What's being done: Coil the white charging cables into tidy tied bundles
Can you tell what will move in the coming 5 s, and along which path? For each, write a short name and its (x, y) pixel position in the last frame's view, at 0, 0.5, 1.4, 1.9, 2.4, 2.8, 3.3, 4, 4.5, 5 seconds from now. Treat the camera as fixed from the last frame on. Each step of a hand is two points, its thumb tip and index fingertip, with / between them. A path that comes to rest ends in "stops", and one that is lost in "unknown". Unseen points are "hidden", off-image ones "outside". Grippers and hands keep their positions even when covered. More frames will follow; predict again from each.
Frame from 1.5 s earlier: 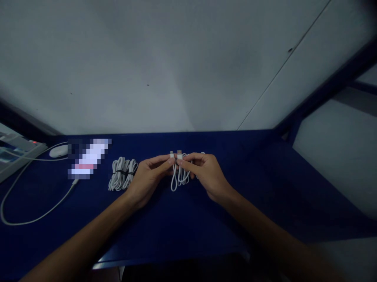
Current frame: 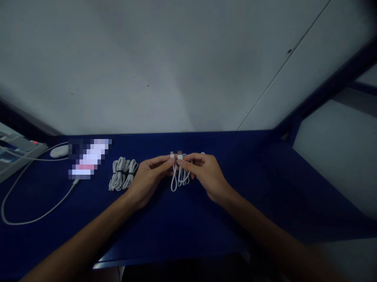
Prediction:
left hand: (175, 161)/(179, 155) (173, 158)/(176, 157) (177, 161)/(173, 162) (177, 161)/(173, 163) (177, 162)/(173, 163) (177, 161)/(174, 163) (178, 161)/(175, 164) (167, 152)/(172, 165) (163, 150)/(176, 150) (178, 160)/(188, 162)
right hand: (177, 161)/(179, 163) (177, 160)/(178, 163) (181, 155)/(177, 163) (180, 156)/(177, 163) (180, 156)/(177, 165) (180, 157)/(177, 164) (179, 156)/(177, 166) (184, 152)/(177, 161) (190, 147)/(190, 158) (183, 154)/(179, 154)

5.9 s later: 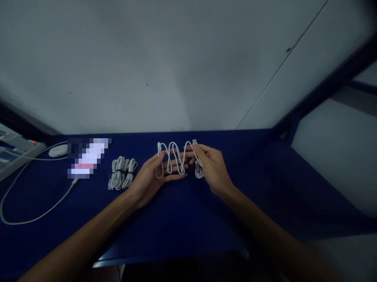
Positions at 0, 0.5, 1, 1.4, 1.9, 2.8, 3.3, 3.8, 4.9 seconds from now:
white USB charging cable: (176, 158) (175, 157) (177, 160) (176, 159) (170, 161) (169, 161) (172, 161) (174, 163) (171, 164)
left hand: (167, 152)/(178, 151) (163, 150)/(173, 150) (164, 153)/(174, 156) (161, 152)/(167, 159) (166, 153)/(169, 161) (170, 155)/(172, 163) (176, 158)/(174, 171) (173, 155)/(176, 162) (169, 154)/(169, 162)
right hand: (192, 144)/(184, 149) (200, 139)/(195, 149) (191, 143)/(187, 154) (194, 140)/(190, 148) (179, 156)/(175, 157) (175, 163)/(174, 160) (178, 161)/(179, 157) (181, 154)/(181, 155) (176, 166)/(179, 169)

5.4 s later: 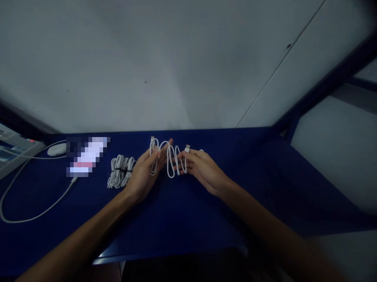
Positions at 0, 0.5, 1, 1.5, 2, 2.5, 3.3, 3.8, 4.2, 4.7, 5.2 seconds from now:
white USB charging cable: (169, 158) (174, 153) (176, 153) (175, 154) (176, 154) (176, 154) (174, 156) (174, 154) stops
left hand: (161, 148)/(163, 156) (162, 147)/(171, 146) (163, 147)/(171, 144) (163, 148)/(171, 143) (168, 153)/(170, 144) (167, 153)/(170, 144) (170, 154)/(172, 146) (168, 153)/(171, 144) (166, 152)/(169, 143) (163, 147)/(169, 141) (161, 146)/(164, 135)
right hand: (181, 150)/(179, 159) (187, 143)/(182, 148) (189, 143)/(183, 145) (187, 144)/(181, 146) (188, 143)/(183, 146) (188, 143)/(182, 146) (182, 148)/(176, 148) (185, 147)/(179, 144) (189, 142)/(182, 143) (190, 142)/(184, 140) (193, 140)/(189, 132)

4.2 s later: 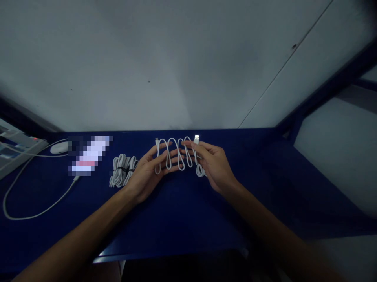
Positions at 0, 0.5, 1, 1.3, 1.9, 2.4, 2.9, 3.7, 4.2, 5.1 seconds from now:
left hand: (169, 152)/(172, 143) (165, 146)/(171, 141) (163, 146)/(166, 135) (162, 144)/(164, 133) (159, 142)/(164, 133) stops
right hand: (191, 142)/(184, 143) (193, 142)/(187, 140) (195, 140)/(192, 132) (194, 141)/(191, 135) (195, 140)/(190, 139) (196, 140)/(191, 141) stops

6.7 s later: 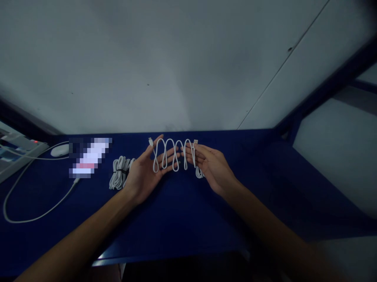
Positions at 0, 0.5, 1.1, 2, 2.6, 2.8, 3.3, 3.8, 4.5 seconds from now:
left hand: (157, 146)/(163, 136) (156, 145)/(163, 136) (155, 144)/(162, 136) (162, 150)/(165, 144) (161, 149)/(164, 142) (160, 149)/(163, 143) (162, 150)/(164, 143) (165, 152)/(168, 146) (172, 154)/(178, 148)
right hand: (192, 144)/(188, 144) (193, 144)/(189, 144) (195, 142)/(190, 143) (196, 142)/(191, 144) (197, 142)/(194, 144) (198, 142)/(194, 144) (190, 147)/(186, 149) (188, 147)/(185, 149) (184, 152)/(180, 153)

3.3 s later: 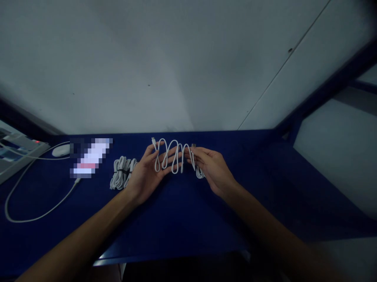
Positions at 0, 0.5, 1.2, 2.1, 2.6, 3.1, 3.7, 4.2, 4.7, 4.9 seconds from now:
white USB charging cable: (175, 157) (175, 157) (175, 160) (174, 158) (174, 158) (175, 164) (174, 164) (172, 167) stops
left hand: (163, 150)/(165, 143) (166, 152)/(169, 146) (172, 154)/(179, 148) (169, 151)/(171, 138) (164, 148)/(168, 136) (169, 151)/(175, 143) (172, 154)/(178, 150) (170, 152)/(178, 148) (171, 154)/(180, 151) (171, 153)/(180, 151)
right hand: (190, 147)/(186, 149) (189, 147)/(185, 150) (184, 152)/(181, 153) (188, 149)/(183, 152) (191, 146)/(185, 146) (182, 154)/(184, 152) (180, 156)/(185, 157) (177, 158)/(182, 163) stops

